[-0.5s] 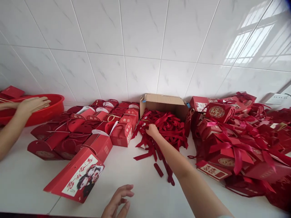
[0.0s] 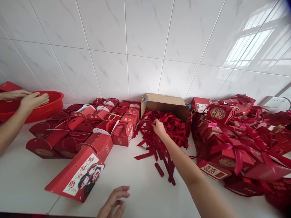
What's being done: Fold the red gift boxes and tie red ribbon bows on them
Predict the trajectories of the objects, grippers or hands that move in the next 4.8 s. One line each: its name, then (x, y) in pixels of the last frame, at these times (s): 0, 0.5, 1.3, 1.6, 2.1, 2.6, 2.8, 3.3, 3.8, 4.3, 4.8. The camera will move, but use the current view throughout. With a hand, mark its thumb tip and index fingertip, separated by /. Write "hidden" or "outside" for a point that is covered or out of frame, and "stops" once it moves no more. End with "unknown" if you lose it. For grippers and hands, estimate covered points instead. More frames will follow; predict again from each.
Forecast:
red gift box with cartoon couple on white panel: (79, 176) (79, 176) (79, 176) (79, 176) (79, 176) (137, 183) (161, 185) (164, 186) (165, 185) (164, 177) (169, 176)
short dark red handle strap: hidden (169, 141) (183, 201) (180, 208) (167, 213) (170, 205) (173, 193) (169, 188) (168, 181) (167, 190) (158, 187)
right hand: (151, 123)/(153, 121) (167, 140)/(166, 137) (182, 197)/(181, 197) (179, 205)/(177, 205) (166, 202)/(167, 202) (177, 206)/(175, 203) (177, 198)/(175, 196) (171, 183)/(169, 184) (170, 182)/(176, 180) (172, 189)/(177, 191) (178, 185)/(184, 187)

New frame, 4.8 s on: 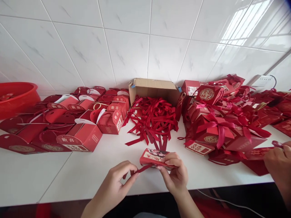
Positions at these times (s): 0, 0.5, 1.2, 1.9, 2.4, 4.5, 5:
red gift box with cartoon couple on white panel: (154, 158) (147, 169) (147, 169) (146, 171) (144, 166) (257, 96) (252, 100)
short dark red handle strap: (143, 169) (135, 185) (135, 181) (137, 181) (135, 190) hidden hidden
left hand: (136, 173)/(136, 177) (127, 173)/(121, 170) (138, 175)/(145, 173) (141, 173)/(143, 179) (138, 185)/(144, 183) unknown
right hand: (161, 165)/(166, 166) (152, 183)/(155, 181) (151, 185)/(153, 182) (151, 185)/(154, 183) (151, 183)/(156, 183) (271, 92)/(268, 96) (279, 82)/(290, 72)

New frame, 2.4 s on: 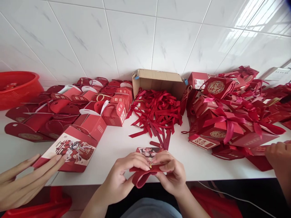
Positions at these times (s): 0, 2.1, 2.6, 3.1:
red gift box with cartoon couple on white panel: (149, 157) (273, 90) (266, 94) hidden
red gift box with red and white illustration: (69, 151) hidden hidden (128, 159)
right hand: (157, 173)/(162, 174) (290, 85)/(285, 89) outside (163, 157)/(163, 137)

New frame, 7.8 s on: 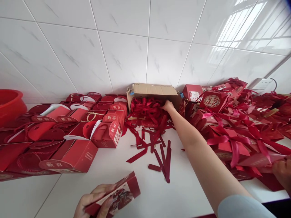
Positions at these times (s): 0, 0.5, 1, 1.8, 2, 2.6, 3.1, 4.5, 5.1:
red gift box with red and white illustration: hidden hidden (120, 186) (126, 191) (128, 187) (130, 183) (130, 181) (131, 205) (135, 213)
tan handle strap: hidden (135, 119) (141, 110) (175, 172) (171, 183) (175, 204) (137, 208) (105, 206) outside
right hand: (160, 103)/(162, 101) (142, 117)/(142, 114) (142, 112)/(142, 112) (158, 204)/(155, 202) outside (155, 191)/(148, 200) (142, 181)/(131, 189) (138, 207)/(143, 198) outside

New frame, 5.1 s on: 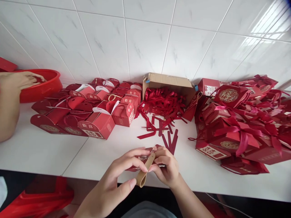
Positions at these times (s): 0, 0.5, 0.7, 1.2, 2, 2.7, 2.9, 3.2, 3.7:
red gift box with red and white illustration: (146, 159) (146, 157) (144, 158) (144, 158) (152, 151) (165, 154) (165, 154) (166, 157) (162, 164)
tan handle strap: (144, 171) (131, 166) (131, 170) (132, 170) (137, 170) (150, 157) (152, 157) (154, 156) (155, 156)
left hand: (138, 174)/(146, 171) (136, 159)/(140, 155) (139, 161)/(145, 160) (141, 160)/(147, 160) (140, 188)/(146, 157) (154, 155)/(158, 158) (155, 155)/(159, 157) (156, 154)/(160, 151) (154, 156)/(160, 154)
right hand: (150, 169)/(153, 164) (147, 169)/(150, 162) (147, 169)/(150, 162) (146, 168)/(149, 162) (149, 169)/(153, 169) (162, 159)/(168, 161) (165, 159)/(168, 160) (164, 160)/(169, 149) (161, 158)/(161, 157)

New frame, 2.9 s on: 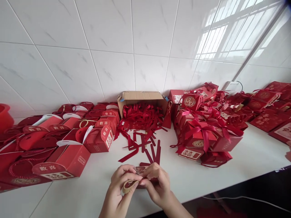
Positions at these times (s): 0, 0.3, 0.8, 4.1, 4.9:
red gift box with red and white illustration: (144, 176) (145, 180) (142, 189) hidden hidden
red gift box with rounded flaps: (64, 161) (64, 161) (64, 161) (101, 181) (120, 179)
left hand: (135, 181)/(139, 181) (136, 179)/(139, 175) (132, 182)/(137, 179) (93, 198)/(80, 172) (114, 186)/(126, 183)
right hand: (143, 183)/(147, 183) (142, 185)/(146, 170) (140, 182)/(140, 181) (152, 177)/(149, 169) (132, 176)/(133, 162)

